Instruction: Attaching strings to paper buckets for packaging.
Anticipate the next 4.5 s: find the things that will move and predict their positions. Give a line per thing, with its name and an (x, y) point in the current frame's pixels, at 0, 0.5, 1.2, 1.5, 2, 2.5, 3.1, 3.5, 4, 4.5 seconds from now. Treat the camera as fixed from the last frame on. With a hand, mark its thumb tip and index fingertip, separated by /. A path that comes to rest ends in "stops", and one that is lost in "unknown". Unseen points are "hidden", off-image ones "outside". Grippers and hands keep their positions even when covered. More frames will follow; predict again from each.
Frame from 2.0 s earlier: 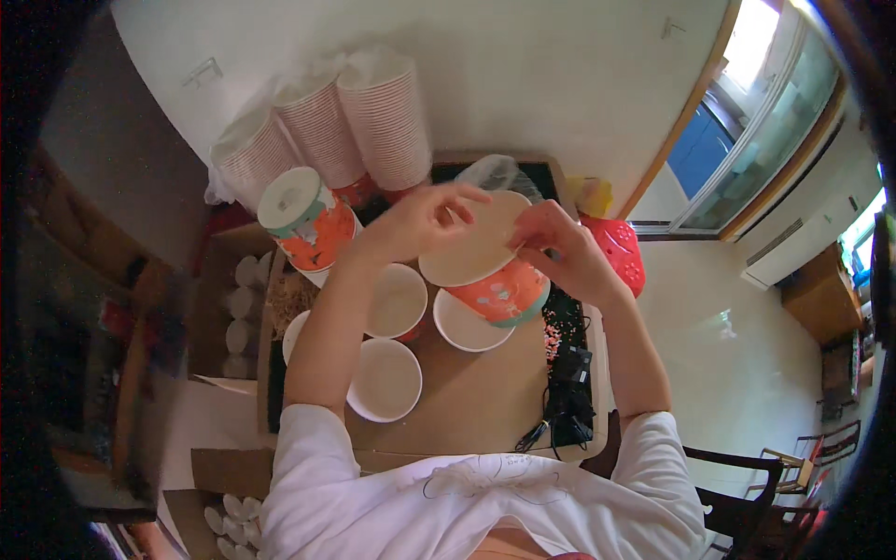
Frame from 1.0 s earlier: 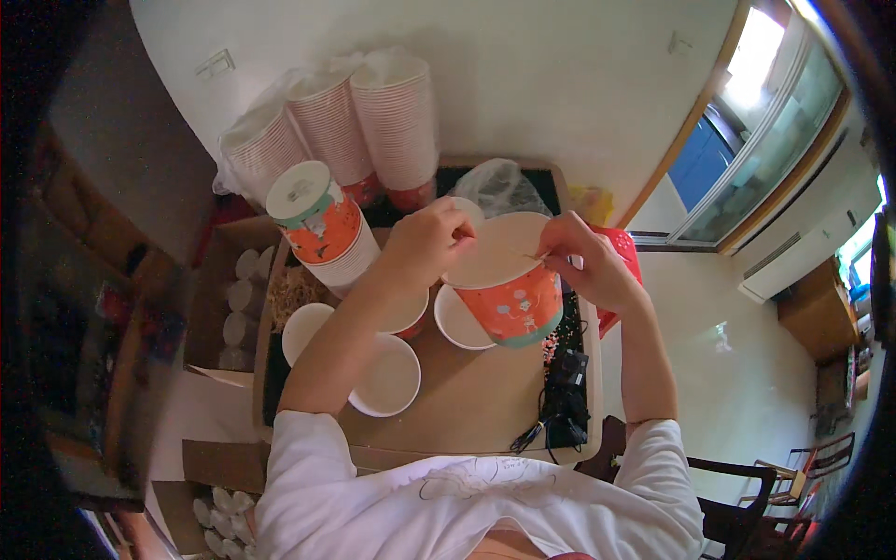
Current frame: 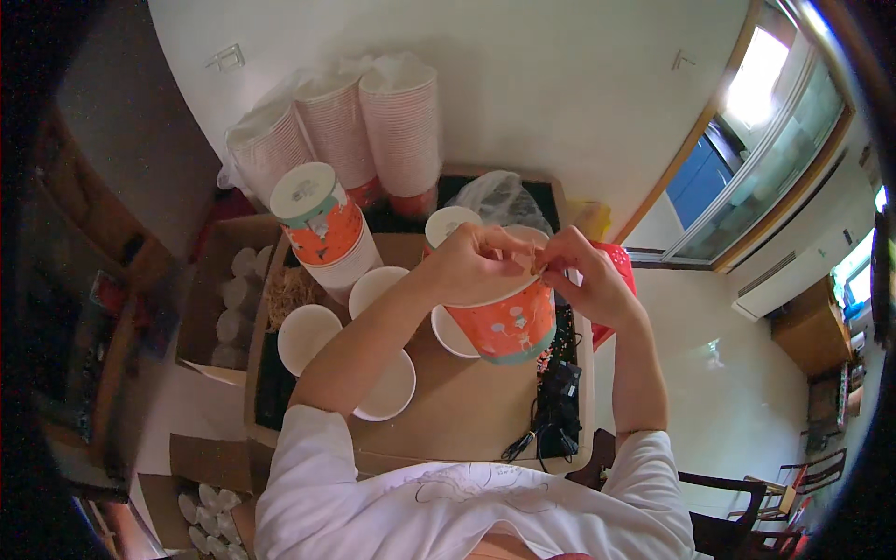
orange printed paper bucket: (504, 302) (507, 305) (504, 299) (519, 315) (521, 318) (517, 289) (461, 198) (454, 225) (460, 246) (452, 249)
paper bucket with white interior: (452, 333) (452, 333) (452, 333) (452, 333) (452, 333) (452, 333) (452, 333) (452, 333) (452, 333) (481, 343)
thin tan string: (535, 266) (535, 269) (512, 269) (547, 280) (551, 277) hidden hidden hidden hidden hidden
left hand: (527, 272)/(536, 262) (525, 265)/(526, 263) (486, 231)/(487, 225) (538, 280)/(534, 269) (538, 283)/(533, 275) (456, 213)/(457, 214) (443, 255)/(442, 256) (397, 231)/(392, 222) (461, 251)/(461, 228) (360, 295)/(357, 290)
right hand: (550, 277)/(546, 259) (548, 277)/(552, 257) (559, 280)/(559, 265) (560, 285)/(561, 269) (562, 289)/(561, 272) (577, 239)/(569, 223) (509, 215)/(503, 218) (491, 239)/(483, 242) (522, 284)/(520, 281) (523, 347)/(525, 339)

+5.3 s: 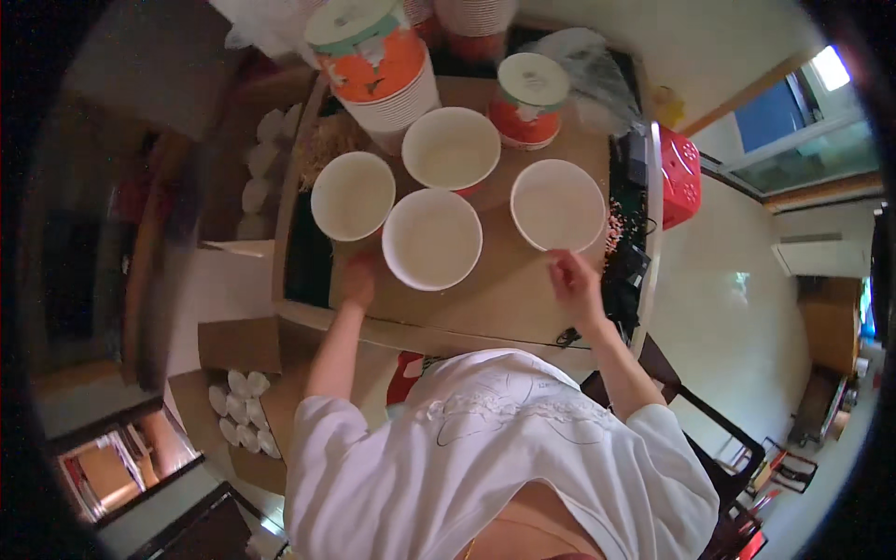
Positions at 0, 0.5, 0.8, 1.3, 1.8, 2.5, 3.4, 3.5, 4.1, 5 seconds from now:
orange printed paper bucket: (433, 239) (433, 239) (433, 239) (433, 239) (433, 239) (433, 239) (469, 248) (473, 245) (485, 243) (478, 253)
thin tan string: hidden hidden (497, 310) (528, 309) (526, 317) (521, 319) (503, 287) (506, 286) (513, 280) (516, 285)
left hand: (375, 262)/(377, 256) (490, 325)/(492, 318) (486, 308)/(486, 300) (484, 300)/(484, 288) (524, 318)/(519, 325) (517, 327)/(513, 334) (494, 288)/(489, 280) (496, 286)/(490, 278) (505, 282)/(506, 272) (508, 281)/(512, 276)
right hand: (552, 272)/(549, 261) (485, 318)/(474, 294) (502, 320)/(497, 303) (542, 319)/(543, 319) (532, 327)/(534, 322) (528, 333)/(527, 329) (515, 294)/(516, 284) (517, 293)/(520, 285) (521, 285)/(520, 276) (521, 286)/(521, 279)

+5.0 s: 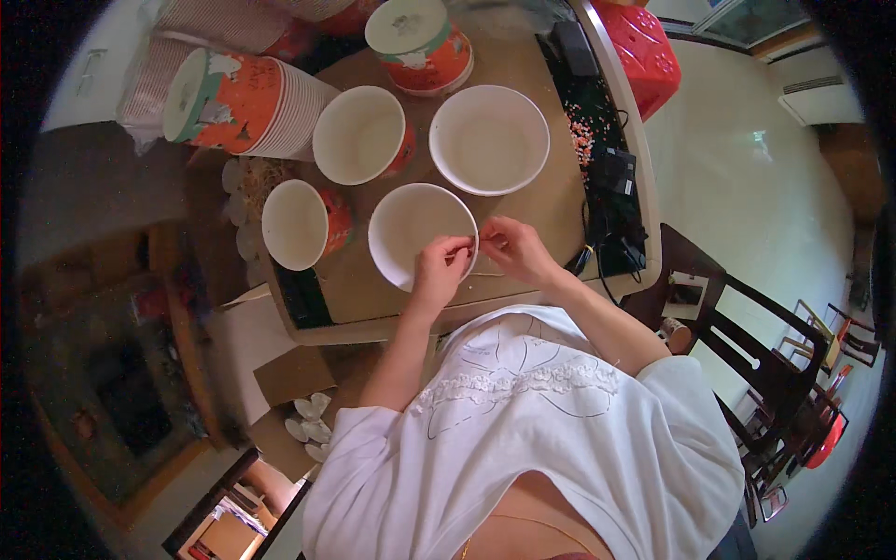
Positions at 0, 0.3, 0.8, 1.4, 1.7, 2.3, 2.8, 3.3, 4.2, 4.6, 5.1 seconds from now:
orange printed paper bucket: (423, 235) (422, 247) (424, 253) (409, 246) (410, 242) (409, 229) (405, 242) stops
thin tan string: (477, 249) (478, 247) (458, 234) (476, 234) (469, 235) (471, 239) (461, 245) (460, 239) (461, 245) stops
left hand: (467, 249)/(470, 241) (463, 240)/(461, 245) (455, 240)/(455, 241) (470, 264)/(482, 244) (472, 249)/(473, 240) (466, 242)/(463, 238) (457, 238)/(464, 246) (457, 242)/(459, 239) (454, 247)/(455, 238) stops
right hand: (483, 248)/(481, 240) (488, 259)/(485, 250) (466, 237)/(464, 228) (468, 221)/(466, 220) (477, 228)/(474, 228) (478, 236)/(473, 229) (476, 248)/(465, 237) (480, 245)/(464, 234) (468, 248)/(466, 244) stops

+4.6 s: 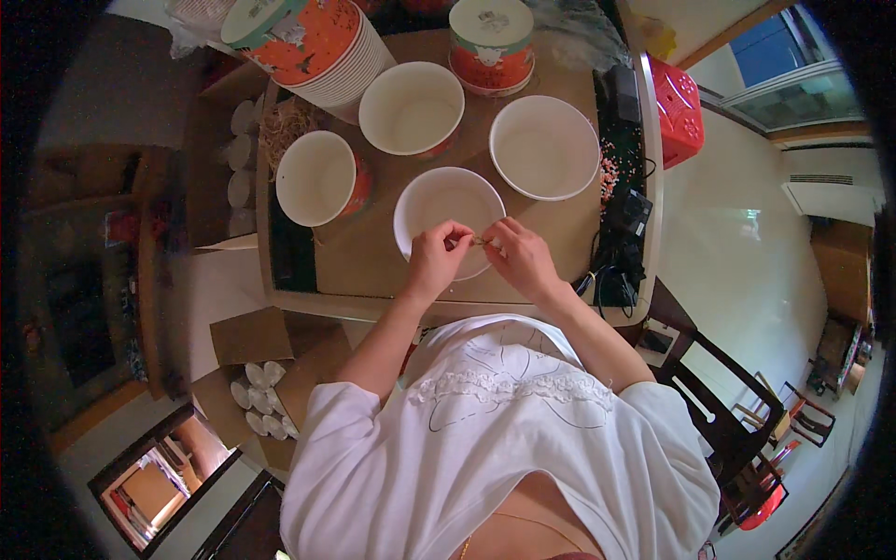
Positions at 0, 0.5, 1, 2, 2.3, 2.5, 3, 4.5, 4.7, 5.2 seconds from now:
orange printed paper bucket: (449, 221) (449, 221) (449, 221) (449, 221) (457, 217) (458, 213) (455, 243) (497, 261) (452, 291) (435, 232)
thin tan string: (477, 242) (477, 242) (477, 239) (479, 246) (489, 266) (492, 273) (445, 265) (438, 301) (438, 294) (438, 273)
left hand: (468, 236)/(468, 234) (468, 237)/(469, 235) (470, 235)/(470, 233) (465, 245)/(462, 240) (480, 276)/(477, 274) (481, 289)/(476, 290) (399, 254)/(394, 250) (421, 299)/(428, 299) (405, 271)/(410, 267) (400, 283)/(400, 283)
right hand: (487, 251)/(489, 239) (486, 251)/(484, 242) (488, 245)/(492, 241) (493, 250)/(492, 244) (503, 265)/(501, 259) (506, 262)/(502, 257) (512, 283)/(501, 275) (537, 245)/(509, 250) (505, 242)/(501, 245) (468, 202)/(460, 199)

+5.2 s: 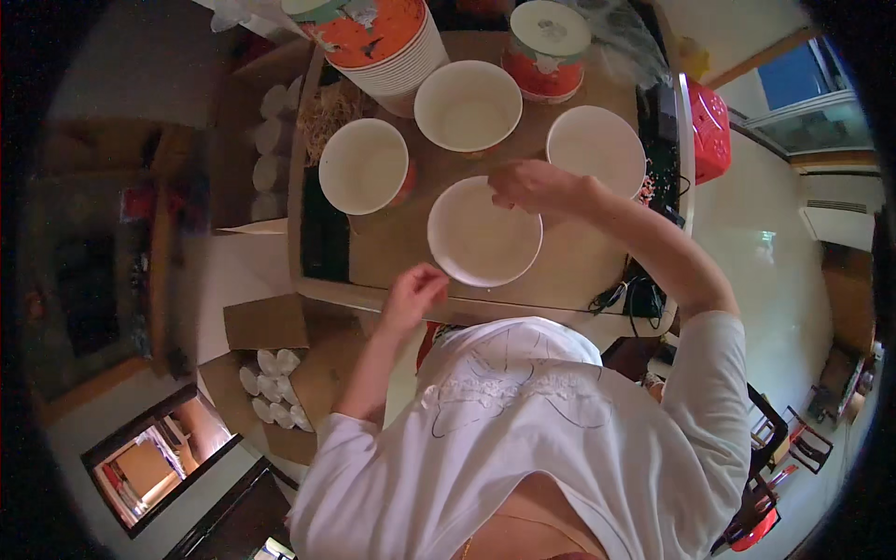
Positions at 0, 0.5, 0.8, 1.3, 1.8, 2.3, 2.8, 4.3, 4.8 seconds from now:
orange printed paper bucket: (484, 231) (493, 220) (493, 220) (492, 222) (508, 211) (472, 201) (476, 206) (502, 202) (511, 200)
thin tan string: (482, 272) (493, 238) (470, 260) (489, 246) (525, 243) (509, 268) (509, 263) (513, 229) (532, 237)
left hand: (444, 279)/(443, 279) (478, 273)/(483, 272) (455, 275)/(459, 276) (453, 264)/(462, 252) (523, 269)/(528, 261) (491, 232)/(492, 219) (497, 240)/(498, 223) (524, 242)/(520, 230) (533, 239)/(528, 232)
right hand: (517, 204)/(511, 201) (499, 323)/(494, 321) (542, 296)/(528, 288) (582, 284)/(572, 278) (539, 260)/(542, 253) (558, 341)/(554, 333) (591, 345)/(588, 342) (537, 251)/(538, 250) (543, 256)/(548, 253)

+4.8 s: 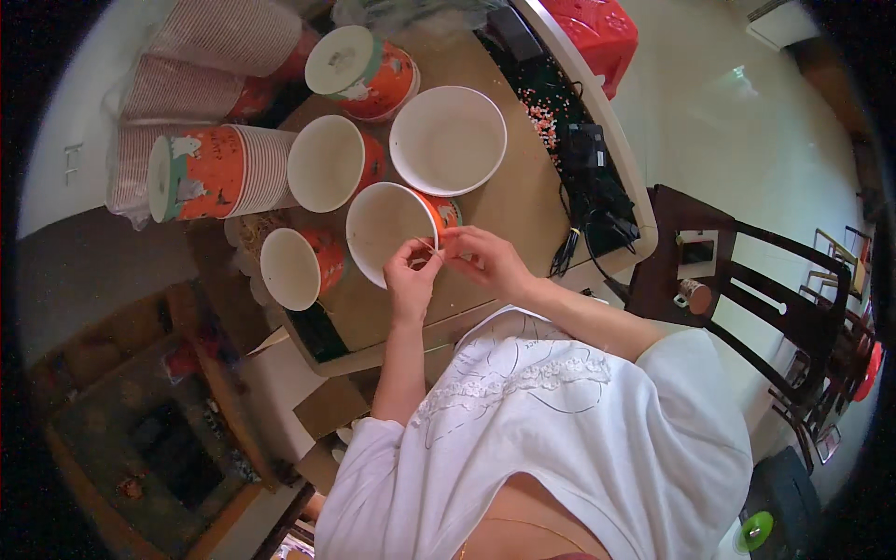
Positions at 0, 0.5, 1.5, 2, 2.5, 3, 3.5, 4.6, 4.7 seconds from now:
orange printed paper bucket: (400, 231) (402, 241) (418, 255) (420, 229) (405, 239) (380, 247) (432, 248) (414, 246) (414, 245)
thin tan string: (437, 251) (445, 255) (456, 283) (444, 291) (444, 265) (446, 283) (449, 239) (392, 256) (392, 256)
left hand: (442, 250)/(435, 246) (439, 264)/(427, 255) (448, 289)/(443, 288) (456, 266)/(452, 256) (452, 260)/(447, 246) (429, 221)/(404, 216) (438, 266)/(428, 232) (451, 264)/(449, 240) (451, 265)/(449, 240)
right hand: (455, 261)/(456, 257) (461, 247)/(465, 247) (460, 290)/(462, 288) (424, 350)/(424, 345) (463, 275)/(464, 270) (459, 306)/(459, 299) (456, 245)/(461, 241) stops

